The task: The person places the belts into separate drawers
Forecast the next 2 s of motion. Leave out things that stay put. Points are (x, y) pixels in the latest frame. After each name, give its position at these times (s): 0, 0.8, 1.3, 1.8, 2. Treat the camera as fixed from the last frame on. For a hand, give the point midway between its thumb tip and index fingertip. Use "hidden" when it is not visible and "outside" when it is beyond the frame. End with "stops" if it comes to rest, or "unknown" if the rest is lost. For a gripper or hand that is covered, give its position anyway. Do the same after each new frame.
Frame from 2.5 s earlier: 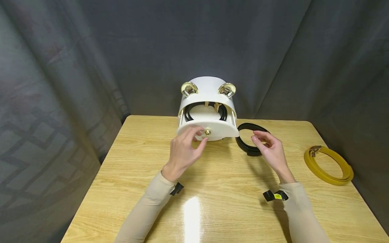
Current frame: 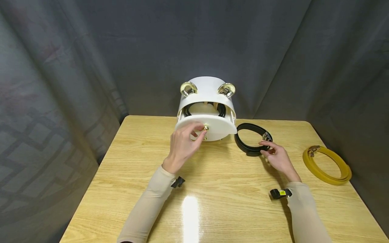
left hand: (207, 130) (208, 127) (209, 125) stops
right hand: (264, 148) (263, 150) (262, 151) (258, 152) (258, 153)

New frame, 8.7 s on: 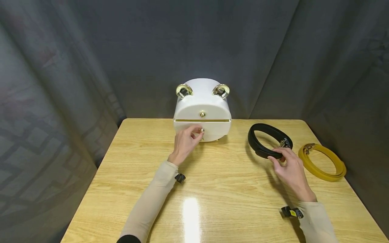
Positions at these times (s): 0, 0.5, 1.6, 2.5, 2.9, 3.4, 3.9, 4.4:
white rectangular drawer with gold knob: (205, 129) (205, 131) (204, 134) (204, 135) stops
coiled black belt with silver buckle: (270, 142) (270, 141) (268, 139) (267, 134) (266, 133) (260, 132) (247, 132) (235, 132)
left hand: (205, 131) (205, 133) (205, 139) (205, 143) (205, 144) (204, 145) (205, 146) (201, 142)
right hand: (276, 156) (277, 156) (275, 154) (275, 151) (275, 150) (270, 148) (260, 146) (249, 143)

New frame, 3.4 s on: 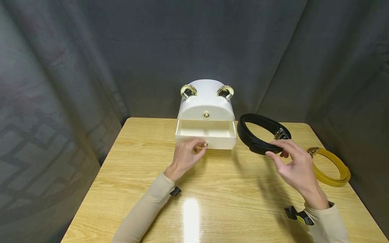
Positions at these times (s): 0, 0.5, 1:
coiled black belt with silver buckle: (264, 134) (251, 134) (239, 134)
right hand: (274, 151) (264, 148) (252, 145)

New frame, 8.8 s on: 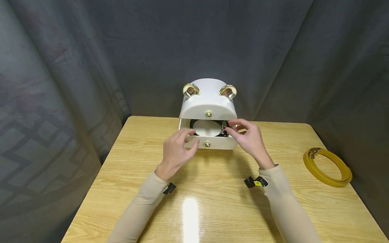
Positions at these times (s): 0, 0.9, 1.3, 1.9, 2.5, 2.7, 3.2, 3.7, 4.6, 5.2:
left hand: (198, 137) (210, 145) (209, 146) (209, 146) (208, 145) (208, 145) (208, 144) (208, 143) stops
right hand: (230, 126) (244, 131) (249, 136) (260, 144) (276, 148) (279, 151) (286, 153) (292, 154) (307, 163) (320, 169)

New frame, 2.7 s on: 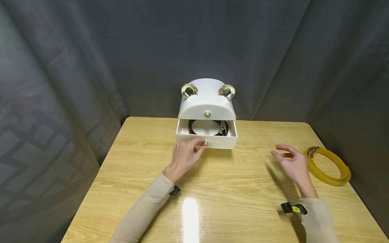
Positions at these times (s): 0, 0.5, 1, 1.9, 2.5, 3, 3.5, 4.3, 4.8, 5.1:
left hand: (207, 145) (207, 144) (207, 143) (207, 142) (207, 141) (207, 140) (207, 138) stops
right hand: (279, 150) (285, 152) (292, 154) (306, 162) (320, 168) (326, 171) (327, 174) (326, 179) (323, 178) (323, 178)

